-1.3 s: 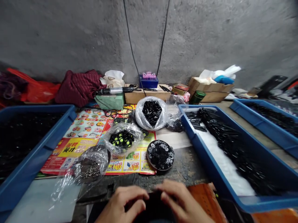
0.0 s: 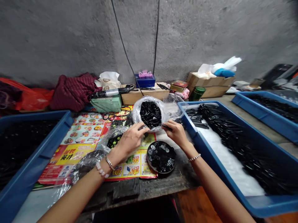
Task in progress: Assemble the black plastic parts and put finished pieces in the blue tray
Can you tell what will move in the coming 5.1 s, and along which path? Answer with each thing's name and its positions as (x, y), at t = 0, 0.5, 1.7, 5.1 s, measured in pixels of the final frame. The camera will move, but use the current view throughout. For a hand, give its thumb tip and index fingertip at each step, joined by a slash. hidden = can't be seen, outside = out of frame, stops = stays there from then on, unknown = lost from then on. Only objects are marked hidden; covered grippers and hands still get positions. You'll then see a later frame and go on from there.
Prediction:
long black plastic handle piece: (165, 126) (172, 129) (184, 213) (150, 221)
small black round disc: hidden hidden (151, 154) outside
left hand: (142, 134)/(150, 130) (150, 150)/(154, 148) (150, 157)/(152, 159) outside
right hand: (163, 126)/(161, 126) (170, 133)/(166, 128) (179, 218)/(170, 220) (147, 209)/(141, 212)

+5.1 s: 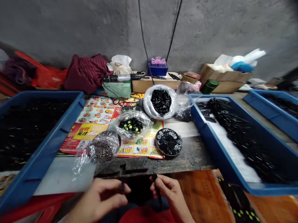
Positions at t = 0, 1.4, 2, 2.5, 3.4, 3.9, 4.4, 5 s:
long black plastic handle piece: (157, 188) (165, 201) (158, 192) (158, 193) (156, 195) (153, 195) (154, 196) (152, 200)
small black round disc: (122, 187) (156, 189) hidden hidden hidden hidden hidden hidden
short black plastic lever: hidden hidden hidden (162, 102) (146, 186) (150, 191) (152, 193) (149, 197)
left hand: (122, 195)/(124, 193) (154, 189)/(156, 188) (155, 170)/(160, 169) (164, 103)/(164, 101) (144, 188)/(148, 187) (147, 188)/(153, 191) (151, 194)/(158, 193) (149, 204)/(154, 203)
right hand: (156, 179)/(149, 182) (158, 190)/(153, 201) (161, 188)/(154, 199) unknown

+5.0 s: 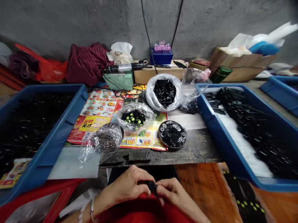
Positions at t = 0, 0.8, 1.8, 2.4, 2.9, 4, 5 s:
long black plastic handle piece: (154, 188) (148, 185) (151, 177) (154, 180) (152, 180) (153, 185) (153, 193)
short black plastic lever: (151, 186) (143, 181) (147, 171) hidden hidden hidden hidden
left hand: (151, 192)/(156, 191) (108, 146)/(111, 139) (121, 162)/(121, 163) (151, 178)/(153, 179) (150, 184)/(153, 174) (151, 185)/(150, 180) (149, 199)/(156, 195)
right hand: (155, 187)/(155, 202) (149, 187)/(153, 202) (153, 178)/(150, 187) (154, 181)/(147, 186) (154, 184)/(150, 195) (152, 188)/(152, 205) (156, 199)/(153, 208)

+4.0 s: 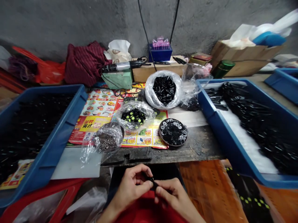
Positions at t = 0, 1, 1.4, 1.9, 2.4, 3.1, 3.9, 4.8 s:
long black plastic handle piece: (154, 184) (154, 192) (153, 188) (154, 189) (154, 190) (152, 186) (149, 185) (152, 186)
left hand: (153, 183)/(151, 179) (151, 197)/(157, 194) (152, 194)/(159, 190) (154, 196)/(157, 197) (154, 197)/(157, 197) (151, 188)/(155, 187) (150, 189)/(155, 187) (149, 187)/(156, 186)
right hand: (154, 187)/(153, 203) (158, 197)/(155, 206) (154, 188)/(154, 200) (155, 188)/(159, 204) (154, 190)/(160, 205) (154, 188)/(154, 199) (153, 191)/(156, 206) (154, 190)/(158, 204)

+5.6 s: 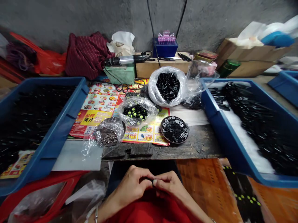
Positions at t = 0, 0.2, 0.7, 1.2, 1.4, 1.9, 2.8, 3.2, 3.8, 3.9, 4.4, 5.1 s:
long black plastic handle piece: (152, 182) (152, 182) (153, 174) (143, 168) (131, 164) (130, 162) (140, 163) (141, 156) (151, 159) (151, 159) (156, 164) (160, 167)
short black plastic lever: hidden hidden hidden hidden hidden hidden hidden (145, 149) (159, 152) (160, 153) (160, 156) (165, 161)
black knob with green cap: hidden hidden hidden hidden hidden hidden (140, 115) (151, 169) (157, 169) (158, 169) (162, 168) (162, 166)
left hand: (151, 183)/(157, 183) (150, 183)/(156, 183) (150, 176)/(154, 171) (141, 168)/(143, 166) (132, 165)/(136, 164) (131, 164)/(133, 159) (140, 167)/(140, 160) (141, 160)/(141, 154) (152, 162)/(154, 157) (152, 162)/(154, 157) (154, 166)/(155, 161) (158, 170)/(161, 166)
right hand: (152, 180)/(153, 193) (153, 180)/(154, 195) (155, 176)/(154, 186) (155, 171)/(148, 170) (149, 133)/(145, 134) (141, 117)/(141, 120) (143, 116)/(141, 118) (151, 164)/(151, 165) (145, 182)/(139, 183) (145, 185)/(139, 183) (163, 172)/(159, 166) (162, 170)/(161, 163)

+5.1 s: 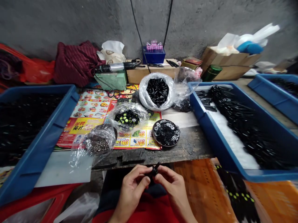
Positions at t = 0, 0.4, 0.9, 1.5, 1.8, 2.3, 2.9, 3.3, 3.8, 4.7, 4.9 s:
left hand: (150, 176)/(153, 172) (151, 177)/(154, 174) (152, 178)/(155, 174) (152, 177)/(155, 173) (154, 179)/(156, 174) (153, 177)/(156, 173) (153, 178)/(155, 175) (154, 178)/(156, 175) (156, 179)/(155, 175) stops
right hand: (154, 176)/(153, 169) (154, 175)/(155, 172) (158, 170)/(156, 175) (157, 173)/(157, 174) (160, 168)/(157, 179) (157, 176)/(157, 171) (159, 169)/(157, 173) (157, 175)/(156, 176) (160, 171)/(158, 167) (161, 171)/(159, 177) (157, 179)/(159, 182)

